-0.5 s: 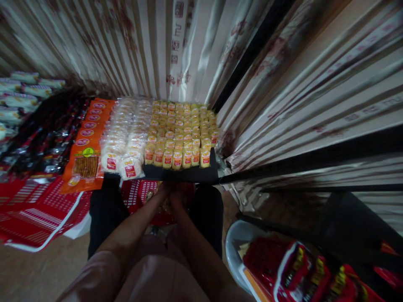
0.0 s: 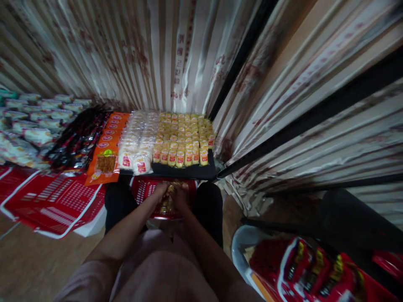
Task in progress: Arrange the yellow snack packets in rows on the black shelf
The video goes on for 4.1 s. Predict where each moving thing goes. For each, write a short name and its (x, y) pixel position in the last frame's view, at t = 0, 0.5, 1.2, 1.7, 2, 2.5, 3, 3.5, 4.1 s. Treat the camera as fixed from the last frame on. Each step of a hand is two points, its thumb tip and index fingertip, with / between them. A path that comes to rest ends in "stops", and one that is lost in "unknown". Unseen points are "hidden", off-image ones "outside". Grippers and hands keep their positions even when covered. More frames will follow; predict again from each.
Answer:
yellow snack packet: (171, 190) (177, 185) (203, 151) (218, 141) (215, 142) (214, 143) stops
left hand: (170, 182)/(172, 187) (174, 177)/(175, 181) (205, 153)/(206, 147) (220, 140)/(221, 139) (217, 140)/(218, 138) (216, 139)/(217, 137) (214, 142)/(214, 141) stops

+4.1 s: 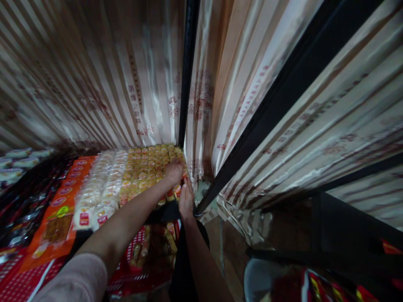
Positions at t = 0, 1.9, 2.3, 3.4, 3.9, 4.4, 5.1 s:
yellow snack packet: hidden hidden (139, 251) (148, 223) (173, 187) (186, 174) (185, 177)
left hand: (182, 169)/(184, 168) (143, 247)/(143, 244) (139, 250)/(140, 248) (137, 228)/(135, 223) (167, 187)/(169, 179) (185, 174)/(188, 167) (183, 176)/(185, 174)

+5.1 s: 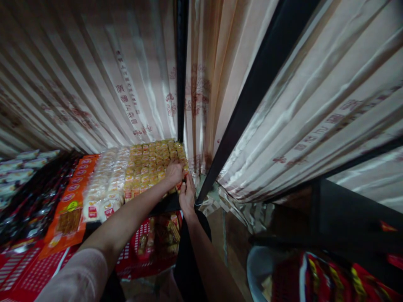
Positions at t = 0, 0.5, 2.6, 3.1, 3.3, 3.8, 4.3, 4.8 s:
yellow snack packet: hidden hidden hidden hidden (162, 218) (163, 211) (159, 208) (170, 189)
right hand: (184, 184)/(185, 174) (184, 184)/(185, 175) (164, 225)/(162, 224) (157, 226)/(157, 217) (155, 228)/(154, 219) (151, 222)/(152, 216) (154, 222)/(157, 210) (169, 208)/(169, 196)

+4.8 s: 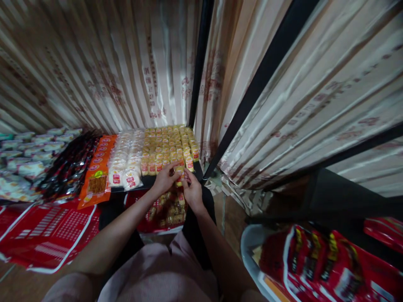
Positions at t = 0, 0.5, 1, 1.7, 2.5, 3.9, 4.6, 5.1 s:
yellow snack packet: (179, 169) (195, 150) (197, 154) stops
left hand: (179, 173)/(180, 165) (196, 150)/(197, 146) (196, 153)/(198, 149) (197, 155)/(197, 152) (194, 158)/(197, 157) unknown
right hand: (183, 178)/(183, 169) (194, 168)/(198, 155) (194, 169)/(198, 158) (193, 169)/(196, 161) (192, 171)/(194, 162) unknown

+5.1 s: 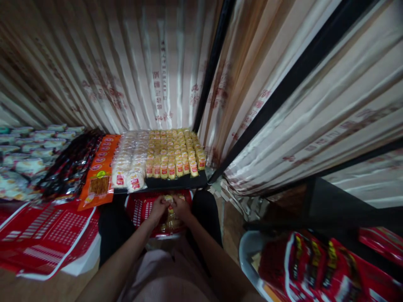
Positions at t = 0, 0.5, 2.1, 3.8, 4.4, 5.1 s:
yellow snack packet: (169, 200) (182, 178) (202, 165) stops
left hand: (170, 201)/(168, 201) (183, 182)/(181, 180) (203, 166)/(203, 160) (207, 219)/(209, 214) (196, 187)/(199, 179) (200, 183)/(207, 175)
right hand: (173, 203)/(171, 201) (186, 190)/(188, 176) (194, 184)/(200, 172) (168, 197)/(162, 195) (201, 166)/(206, 160) (202, 163)/(207, 157)

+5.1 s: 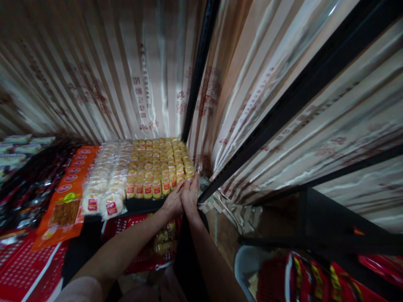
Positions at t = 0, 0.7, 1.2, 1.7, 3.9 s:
yellow snack packet: (190, 176) (187, 175) (186, 175) (186, 176) (184, 184)
left hand: (188, 201)/(196, 192) (185, 200)/(190, 191) (186, 200)/(191, 188) (187, 198)/(190, 188) (176, 190)/(175, 175)
right hand: (190, 179)/(195, 171) (195, 167)/(191, 163) (197, 160)/(193, 158) (197, 160)/(190, 157) unknown

